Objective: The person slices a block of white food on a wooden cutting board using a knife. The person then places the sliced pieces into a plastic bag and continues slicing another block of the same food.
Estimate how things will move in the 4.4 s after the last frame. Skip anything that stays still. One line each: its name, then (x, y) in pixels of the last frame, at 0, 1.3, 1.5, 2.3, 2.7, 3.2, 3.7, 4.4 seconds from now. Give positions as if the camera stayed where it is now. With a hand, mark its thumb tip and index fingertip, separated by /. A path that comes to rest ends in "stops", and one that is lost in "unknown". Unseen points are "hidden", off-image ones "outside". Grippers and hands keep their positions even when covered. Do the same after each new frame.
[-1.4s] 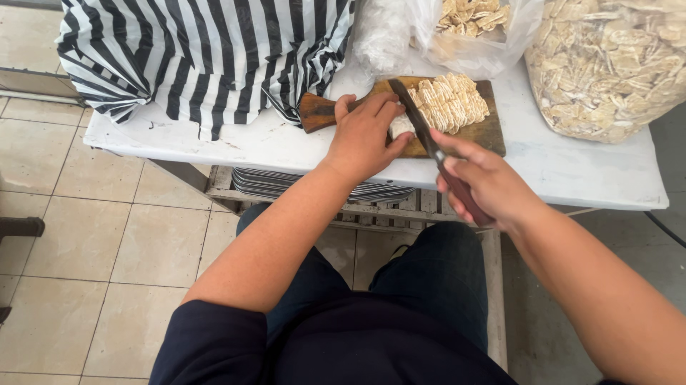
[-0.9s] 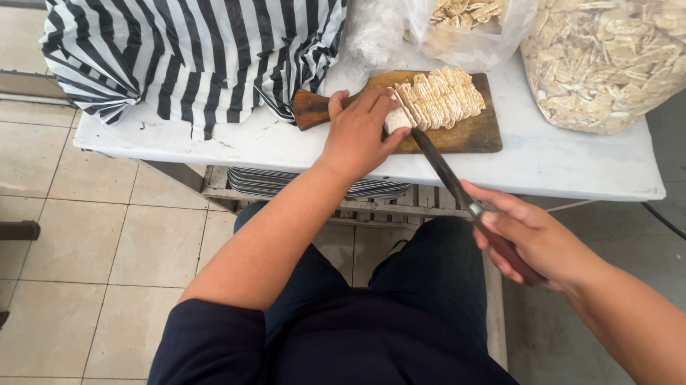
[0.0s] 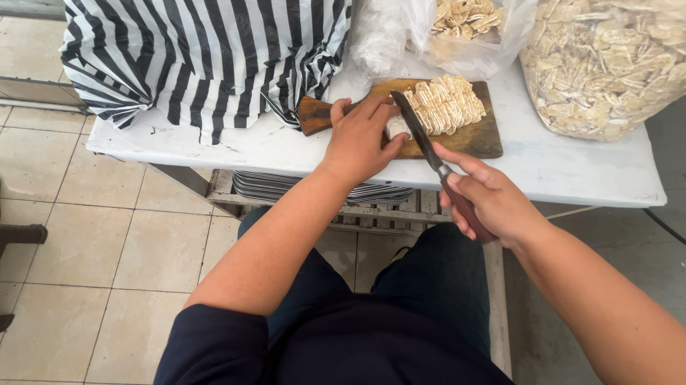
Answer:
knife with dark wooden handle: (441, 168) (440, 169) (425, 152) (444, 164) (441, 177) (440, 163) (450, 175) (440, 163)
right hand: (452, 179)/(435, 147) (451, 182)/(435, 150) (433, 163)/(419, 133) (458, 173)/(442, 150) (452, 202)/(443, 173) (449, 180)/(445, 168) (471, 198)/(460, 170) (461, 188)/(447, 164)

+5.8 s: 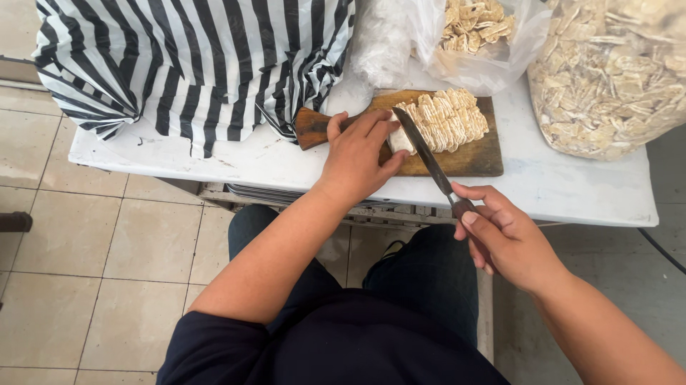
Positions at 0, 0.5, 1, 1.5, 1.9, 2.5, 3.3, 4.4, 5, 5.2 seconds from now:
knife with dark wooden handle: (446, 188) (442, 189) (452, 211) (454, 190) (440, 187) (458, 222) (437, 185) (453, 203) (420, 163) (435, 187)
right hand: (468, 217)/(451, 188) (460, 214)/(445, 186) (468, 230)/(451, 203) (478, 220)/(461, 191) (458, 211)/(443, 181) (475, 243)/(459, 217) (455, 211)/(441, 180) (472, 230)/(456, 199) (433, 184)/(420, 157) (451, 207)/(438, 186)

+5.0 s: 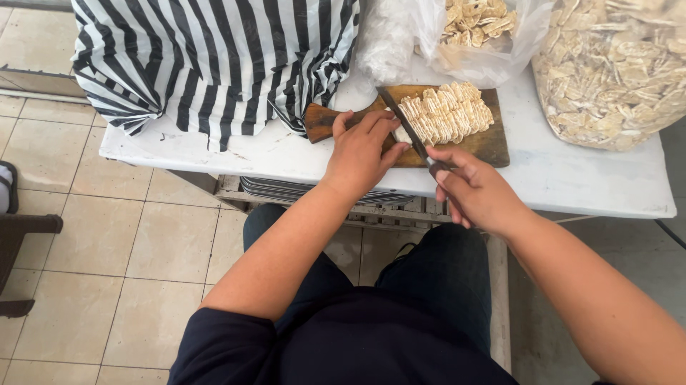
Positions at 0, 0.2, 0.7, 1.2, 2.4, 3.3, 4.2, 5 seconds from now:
knife with dark wooden handle: (426, 156) (441, 179) (476, 199) (445, 183) (457, 188) (433, 170) (448, 187) (441, 182)
right hand: (439, 176)/(426, 151) (457, 198)/(444, 178) (497, 224)/(480, 194) (462, 207)/(447, 178) (477, 216)/(462, 185) (450, 191)/(435, 168) (466, 210)/(449, 184) (460, 201)/(444, 181)

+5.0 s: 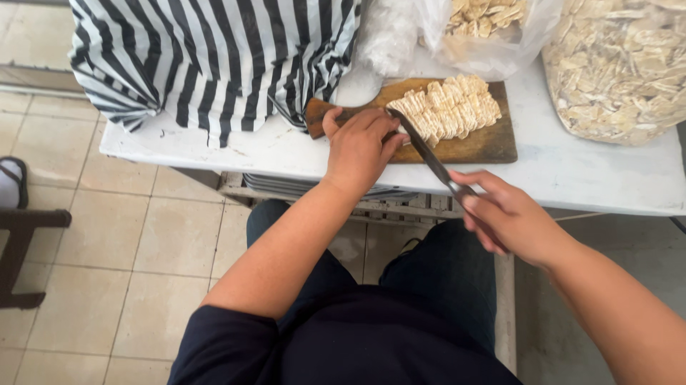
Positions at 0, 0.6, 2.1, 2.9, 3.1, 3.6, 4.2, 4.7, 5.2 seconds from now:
knife with dark wooden handle: (448, 181) (460, 190) (456, 193) (434, 169) (442, 180) (492, 216) (529, 188) (584, 184) (636, 125)
wooden cutting board: (436, 121) (436, 121) (436, 121) (436, 121) (436, 121) (436, 121) (438, 119) (461, 142) (478, 5)
pile of tempeh slices: (449, 109) (449, 109) (449, 109) (449, 109) (449, 109) (449, 109) (458, 104) (479, 123) outside
left hand: (404, 138)/(394, 127) (402, 138)/(396, 131) (400, 137)/(393, 137) (396, 136)/(394, 140) (397, 135)/(393, 139) (394, 134)/(394, 134) (368, 135)/(358, 105) (383, 167)/(370, 127) (393, 41)/outside
right hand: (467, 200)/(451, 179) (483, 214)/(465, 186) (479, 217)/(462, 191) (452, 192)/(435, 167) (459, 200)/(446, 177) (520, 245)/(499, 213) (549, 221)/(538, 189) (598, 228)/(598, 187) (653, 172)/(635, 141)

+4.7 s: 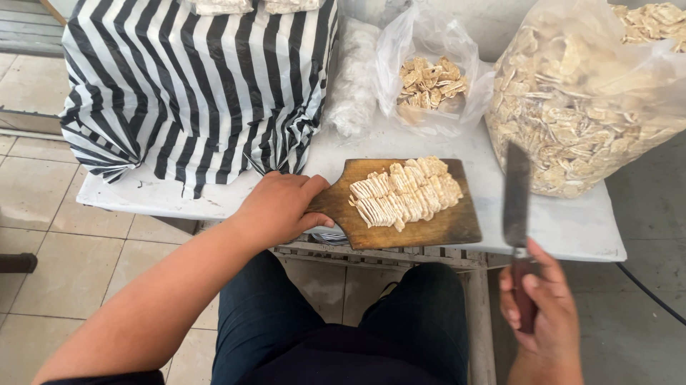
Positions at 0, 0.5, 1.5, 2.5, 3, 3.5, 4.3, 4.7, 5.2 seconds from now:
knife with dark wooden handle: (518, 238) (548, 190) (444, 115) (464, 105) (470, 120) (454, 175) (482, 54) (491, 50) (492, 53)
wooden cutting board: (401, 203) (402, 95) (393, 80) (382, 64) (382, 107) (390, 179) stops
pile of tempeh slices: (406, 192) (413, 80) (441, 76) (450, 82) (450, 82) (450, 82) (450, 82) (444, 82) (436, 86)
left hand: (334, 225)/(323, 187) (335, 120)/(311, 84) (366, 81)/(359, 40) (332, 64)/(321, 16) (312, 113)/(304, 70) (327, 196)/(320, 162) (401, 147)/(403, 126) (450, 106)/(442, 76) (420, 82)/(424, 73)
right hand: (531, 280)/(531, 241) (564, 233)/(551, 203) (472, 131)/(454, 116) (479, 117)/(471, 107) (484, 137)/(478, 120) (475, 211)/(467, 171) (475, 106)/(485, 82) (488, 109)/(499, 81) (489, 110)/(498, 84)

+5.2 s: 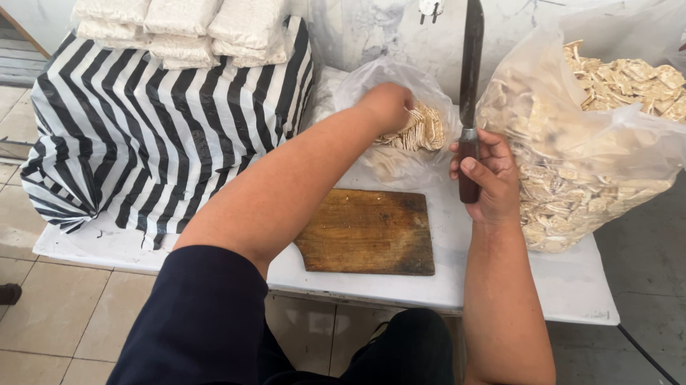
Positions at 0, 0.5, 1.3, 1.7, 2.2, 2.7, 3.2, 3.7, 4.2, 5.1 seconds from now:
knife with dark wooden handle: (468, 102) (469, 102) (467, 102) (466, 101) (466, 103) (464, 105) (468, 101) (469, 101) (490, 101) (464, 218)
pile of tempeh slices: (416, 127) (421, 129) (423, 130) (421, 131) (419, 130) (417, 135) (404, 120) (404, 121) (408, 137) (399, 127)
left hand: (402, 119)/(408, 109) (412, 133)/(419, 111) (421, 126)/(413, 103) (406, 120)/(409, 103) (400, 123)/(402, 106) (407, 125)/(411, 114) (426, 153)/(435, 133) (432, 192)/(425, 156) (432, 62)/(422, 57) (342, 114)/(340, 102)
right hand: (466, 162)/(476, 133) (467, 162)/(478, 131) (466, 159)/(475, 129) (466, 159)/(475, 129) (466, 159)/(475, 131) (464, 160)/(473, 131) (466, 160)/(476, 130) (467, 160)/(476, 130) (479, 162)/(494, 132) (457, 236)/(456, 212)

